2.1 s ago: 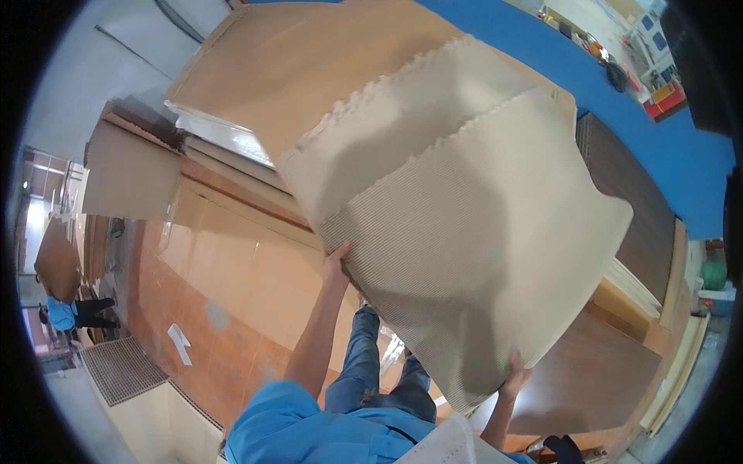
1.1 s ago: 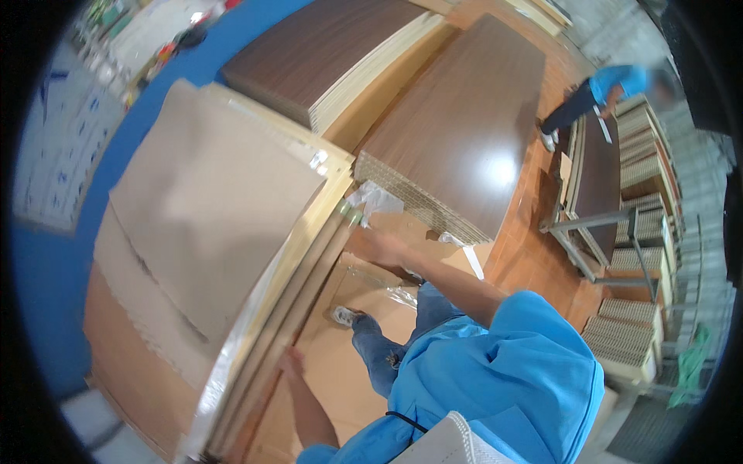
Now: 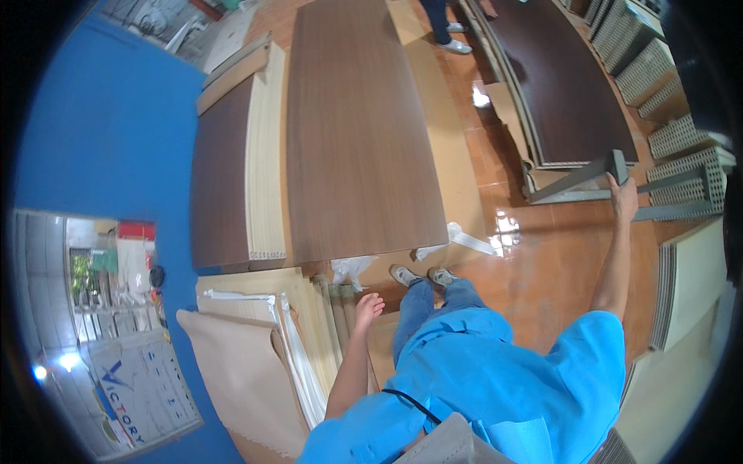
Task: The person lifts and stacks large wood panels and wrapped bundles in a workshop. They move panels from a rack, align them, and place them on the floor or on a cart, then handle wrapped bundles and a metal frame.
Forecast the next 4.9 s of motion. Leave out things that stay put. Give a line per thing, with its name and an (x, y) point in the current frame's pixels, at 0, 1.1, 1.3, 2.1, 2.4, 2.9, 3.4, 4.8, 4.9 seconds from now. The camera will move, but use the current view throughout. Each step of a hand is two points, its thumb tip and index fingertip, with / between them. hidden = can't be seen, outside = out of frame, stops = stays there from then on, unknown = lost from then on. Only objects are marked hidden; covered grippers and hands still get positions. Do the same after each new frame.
metal platform cart loaded with panels: (563, 93) (569, 117) (573, 119) (563, 105) (566, 107) (562, 105) (577, 140) (557, 97) (557, 97)
left hand: (375, 295)/(378, 295) (389, 264)/(392, 266) (407, 250)/(408, 253) (400, 253)/(402, 256) (400, 238)/(402, 243) (398, 245)/(399, 248) (407, 237)/(408, 242) (410, 313)/(415, 314) (410, 296)/(415, 298)
right hand: (609, 174)/(627, 182) (621, 237)/(634, 246) (626, 251)/(637, 259) (647, 275)/(645, 280) (648, 279)/(645, 287) (650, 285)/(646, 294) (653, 294)/(650, 302) (492, 228)/(493, 233) (500, 231)/(500, 235)

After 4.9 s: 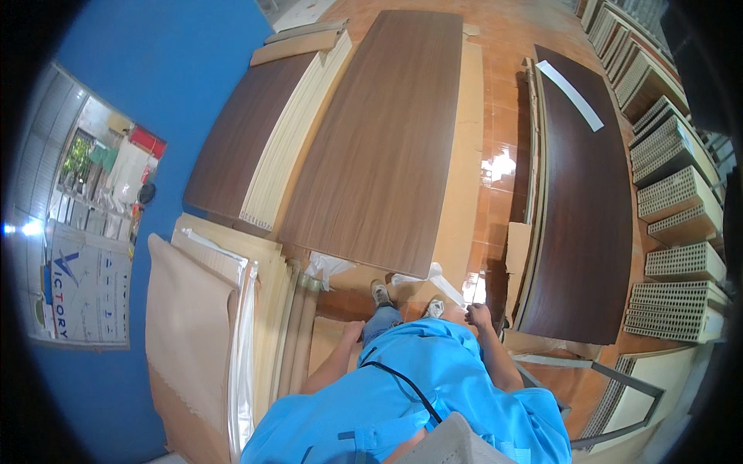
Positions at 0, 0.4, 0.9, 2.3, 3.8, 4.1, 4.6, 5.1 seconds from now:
left hand: (364, 323)/(368, 326) (375, 292)/(377, 294) (369, 299)/(369, 299) (377, 293)/(379, 294) stops
right hand: (468, 306)/(466, 309) (478, 333)/(476, 333) (472, 316)/(469, 316) (467, 319)/(467, 320) (465, 324)/(462, 328) stops

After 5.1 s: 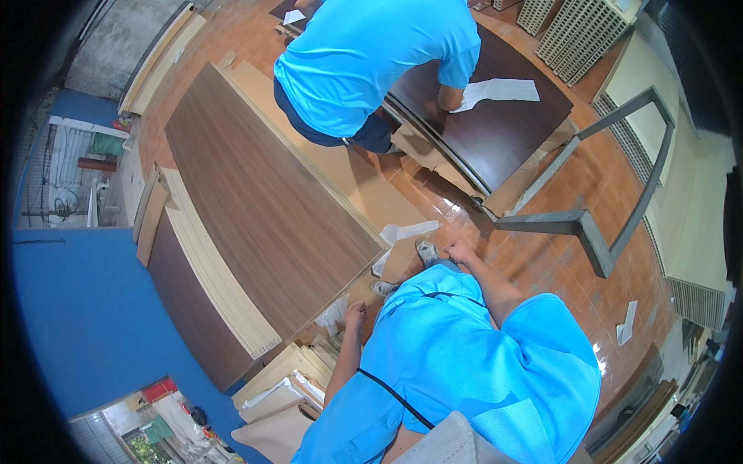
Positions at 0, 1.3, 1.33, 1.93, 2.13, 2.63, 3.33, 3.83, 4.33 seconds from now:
left hand: (362, 302)/(364, 305) (367, 304)/(369, 304) (367, 304)/(369, 303) (367, 299)/(370, 300) (368, 300)/(371, 301) (366, 308)/(369, 307) (335, 313)/(339, 312) (343, 316)/(346, 314) (351, 319)/(355, 317)
right hand: (444, 249)/(448, 254) (448, 253)/(452, 259) (448, 253)/(452, 259) (445, 250)/(449, 254) (446, 249)/(449, 253) (444, 250)/(447, 254) (394, 258)/(399, 259) (384, 256)/(391, 258) (411, 257)/(417, 258)

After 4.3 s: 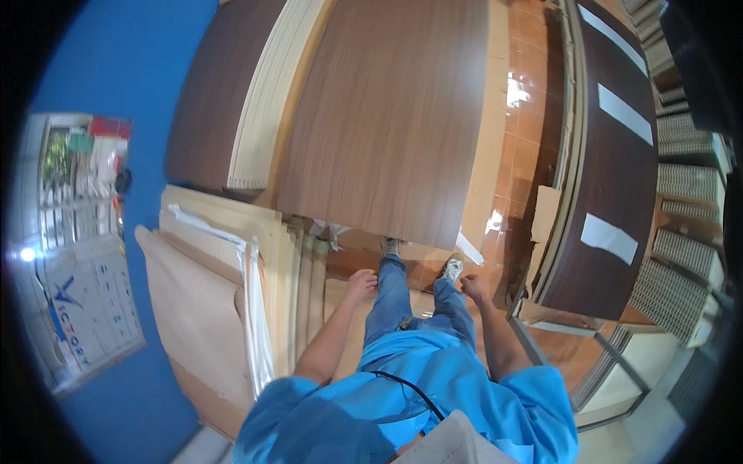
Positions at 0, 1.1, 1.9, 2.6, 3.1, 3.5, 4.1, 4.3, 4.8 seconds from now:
brown wood-grain panel: (389, 104) (378, 102) (383, 97) (383, 105) (390, 92) (415, 90) (498, 103) (541, 116) (592, 150)
left hand: (370, 270)/(372, 270) (324, 214)/(332, 223) (325, 214)/(330, 227) (326, 214)/(328, 227) (323, 218)/(328, 226) (315, 222)/(328, 228) (380, 223)/(387, 225) (428, 232)/(435, 236) (493, 244)/(500, 247)
right hand: (461, 279)/(461, 283) (435, 236)/(424, 238) (435, 235)/(422, 237) (437, 239)/(424, 239) (433, 239)/(423, 237) (441, 242)/(432, 246) (517, 258)/(500, 256) (551, 272)/(541, 265) (546, 272)/(542, 274)

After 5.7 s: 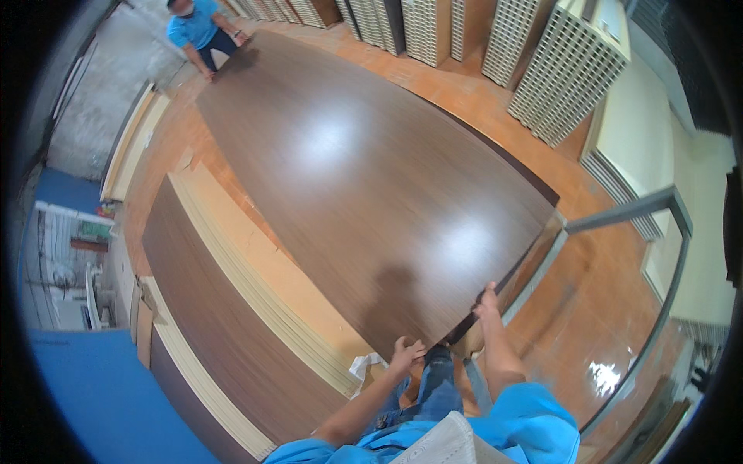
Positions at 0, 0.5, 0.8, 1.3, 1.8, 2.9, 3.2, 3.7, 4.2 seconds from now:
brown wood-grain panel: (371, 180) (383, 169) (393, 191) (382, 184) (342, 185) stops
brown wood-grain panel: (226, 325) (226, 325) (226, 325) (226, 325) (226, 325) (247, 359) (235, 349) (245, 334) (276, 283)
left hand: (413, 343)/(407, 341) (290, 405)/(279, 404) (300, 435)/(292, 437) (344, 440)/(347, 441) (340, 448)/(347, 446) (311, 433)/(321, 426) (313, 435)/(327, 427) (315, 424)/(324, 414) (338, 383)/(343, 374)
right hand: (491, 281)/(479, 284) (520, 258)/(510, 266) (520, 260)/(509, 268) (504, 260)/(518, 259) (378, 380)/(382, 384) (341, 402)/(340, 404) (344, 405)/(346, 410) (345, 393)/(346, 394) (380, 350)/(383, 352)

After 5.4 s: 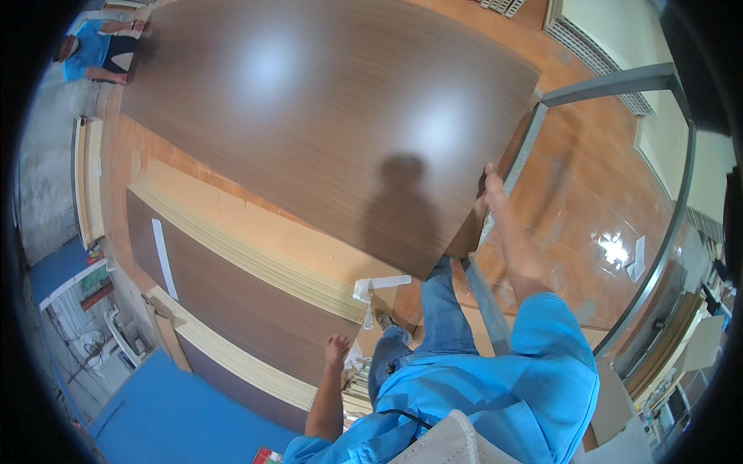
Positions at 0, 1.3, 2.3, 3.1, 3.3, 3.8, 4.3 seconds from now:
brown wood-grain panel: (331, 110) (295, 92) stops
brown wood-grain panel with white strip: (238, 302) (238, 302) (258, 339) (247, 326) (246, 319) (243, 289) (270, 203)
left hand: (337, 335)/(336, 335) (363, 372)/(368, 368) (343, 370)/(346, 366) (350, 360)/(353, 346) (348, 360)/(355, 346) (350, 351)/(358, 339) (374, 311)/(394, 297)
right hand: (487, 162)/(479, 167) (376, 324)/(381, 327) (364, 323)/(369, 323) (354, 319)/(366, 314) (351, 318)/(358, 309) (374, 306)/(382, 303) (404, 269)/(400, 273)

